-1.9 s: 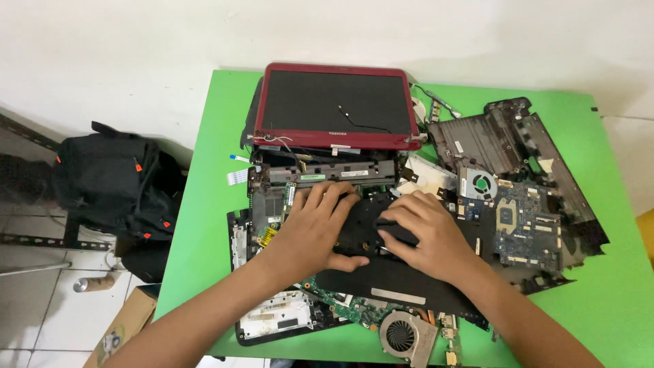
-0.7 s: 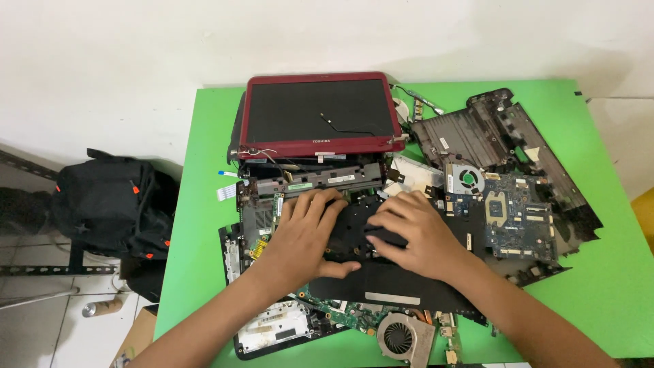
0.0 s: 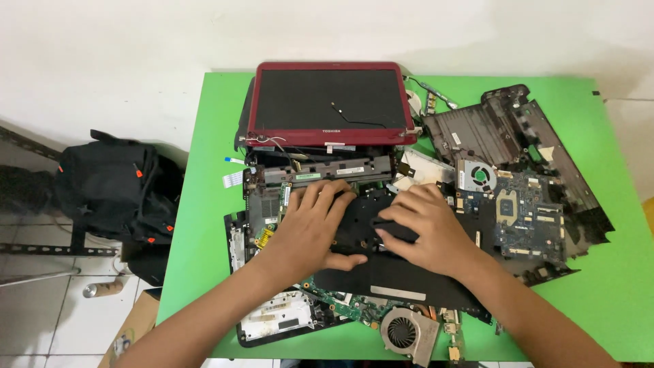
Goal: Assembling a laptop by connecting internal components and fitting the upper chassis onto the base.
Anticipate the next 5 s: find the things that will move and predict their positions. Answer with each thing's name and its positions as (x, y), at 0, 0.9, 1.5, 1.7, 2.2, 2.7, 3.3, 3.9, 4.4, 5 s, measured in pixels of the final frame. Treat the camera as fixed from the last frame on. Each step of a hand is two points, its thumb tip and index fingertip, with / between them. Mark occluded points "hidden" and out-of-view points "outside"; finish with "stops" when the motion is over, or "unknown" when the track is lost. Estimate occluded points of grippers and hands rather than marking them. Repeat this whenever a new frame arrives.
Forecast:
small black cloth: (400, 231) (365, 222) (358, 212) (356, 209) (352, 235) (363, 214) (338, 270) (351, 255) (358, 261) (331, 297)
left hand: (362, 262)/(353, 199) (368, 262)/(343, 182) (366, 258)/(345, 181) (367, 256)/(346, 178) (357, 256)/(351, 189) (361, 256)/(350, 190) (339, 207)/(346, 183) stops
right hand: (378, 229)/(380, 219) (352, 223)/(355, 209) (347, 211)/(340, 201) (344, 201)/(338, 190) (341, 242)/(333, 241) (351, 207)/(351, 202) (333, 286)/(330, 262) (332, 251)/(337, 242) (344, 256)/(362, 255) (333, 308)/(310, 283)

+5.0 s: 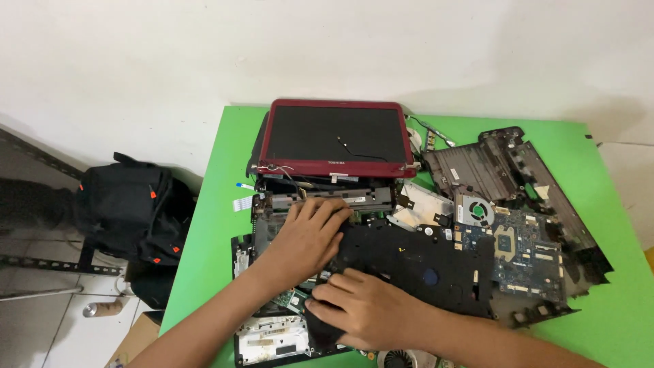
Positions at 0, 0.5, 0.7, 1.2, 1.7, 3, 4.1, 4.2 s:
small black cloth: (329, 323) (335, 317) (337, 298) (341, 293) (343, 305) (341, 292) (357, 311) (357, 297)
left hand: (344, 234)/(350, 210) (340, 233)/(350, 211) (341, 232)/(351, 211) (341, 232)/(351, 211) (342, 233)/(352, 211) (348, 244)/(361, 227) (337, 243)/(360, 230) (333, 248)/(360, 232)
right hand: (331, 335)/(310, 308) (338, 300)/(313, 305) (337, 278)/(315, 277) (340, 283)/(323, 278) (340, 293)/(331, 295) (328, 301)/(339, 282) (351, 324)/(345, 306) (350, 299)/(347, 288)

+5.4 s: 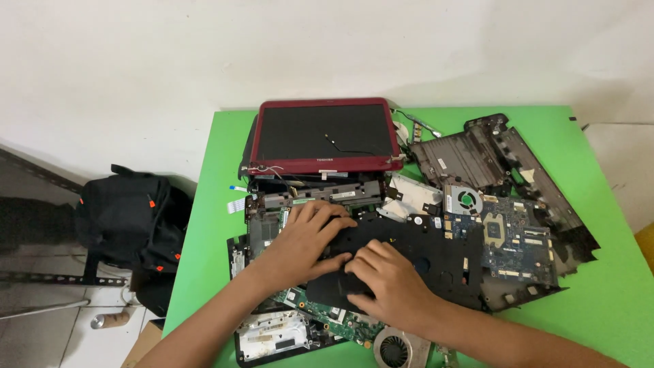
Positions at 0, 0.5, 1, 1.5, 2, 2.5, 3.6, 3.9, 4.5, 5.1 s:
black laptop keyboard backplate: (390, 269) (390, 269) (390, 269) (390, 270) (390, 269) (390, 267) (373, 261) stops
small black cloth: (355, 285) (351, 297) (351, 300) (355, 296) (348, 316) (351, 299) (351, 273) (344, 312) (350, 314) (357, 315)
right hand: (347, 290)/(349, 274) (346, 315)/(340, 288) (341, 308)/(341, 290) (344, 308)/(344, 287) (343, 321)/(341, 305) (343, 314)/(347, 291) (346, 277)/(355, 266) (348, 309)/(342, 299) (347, 310)/(347, 302) (355, 307)/(351, 301)

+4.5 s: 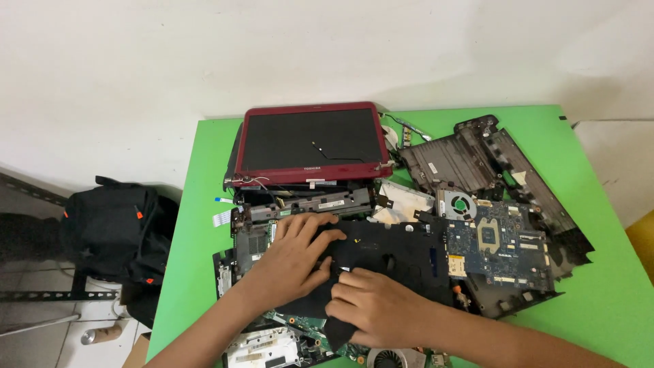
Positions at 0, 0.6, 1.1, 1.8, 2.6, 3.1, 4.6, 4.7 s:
small black cloth: (340, 328) (347, 329) (349, 324) (356, 334) (371, 302) (373, 302) (375, 313) (378, 330)
right hand: (338, 324)/(336, 316) (345, 321)/(340, 315) (340, 329)/(338, 312) (344, 338)/(354, 319) (364, 304)/(364, 290) (366, 306)/(367, 290) (374, 317)/(368, 294) (371, 334)/(371, 315)

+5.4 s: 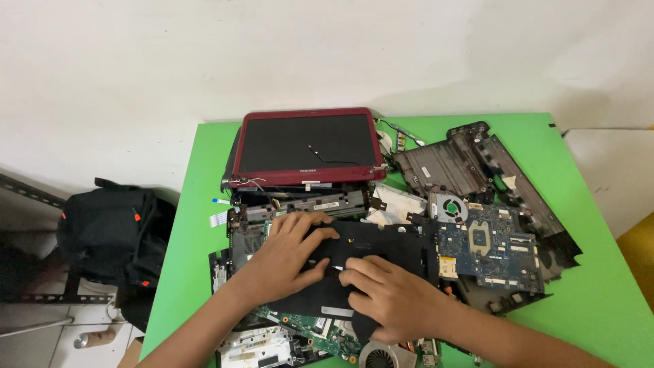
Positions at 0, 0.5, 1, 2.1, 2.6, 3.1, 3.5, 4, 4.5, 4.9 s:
black laptop keyboard backplate: (355, 272) (355, 271) (352, 274) (347, 258) stops
small black cloth: (366, 322) (367, 281) (381, 259) (369, 315) (368, 315) (368, 308) (371, 300) (388, 283) (381, 295) (380, 290)
left hand: (329, 261)/(335, 237) (341, 274)/(344, 257) (342, 325)/(347, 278) (338, 299)/(342, 261) (338, 300)/(341, 262) (339, 298)/(341, 261) (339, 297)/(342, 262) (337, 302)/(345, 262) (341, 289)/(340, 262) (343, 277)/(351, 261)
right hand: (362, 324)/(362, 305) (353, 282)/(354, 267) (365, 268)/(358, 250) (370, 305)/(355, 299) (365, 302)/(354, 298) (371, 291)/(360, 289) (373, 280)/(358, 282) (381, 295)/(374, 255) (375, 295)/(363, 281) (376, 288)/(366, 272)

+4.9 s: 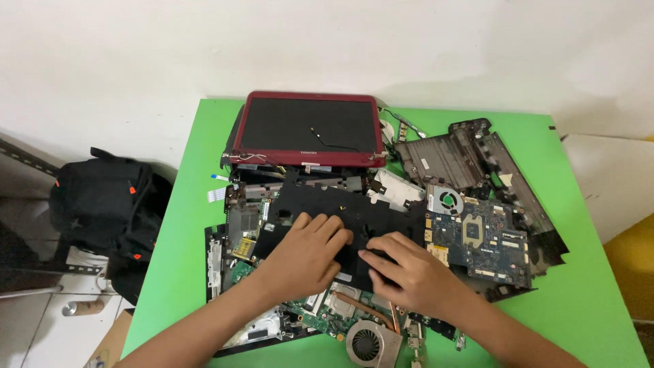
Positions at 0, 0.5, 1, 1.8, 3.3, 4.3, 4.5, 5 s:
small black cloth: (372, 272) (374, 275) (371, 280) (375, 275) (393, 276) (398, 276) (396, 280) (401, 274)
left hand: (336, 258)/(345, 243) (344, 250)/(344, 243) (351, 257)/(345, 243) stops
right hand: (368, 271)/(360, 255) (364, 281)/(356, 273) (362, 281)/(358, 277) (365, 271)/(362, 266) (373, 273)/(374, 268) (379, 269)/(379, 268) (377, 271)/(377, 269) (384, 268)/(382, 267)

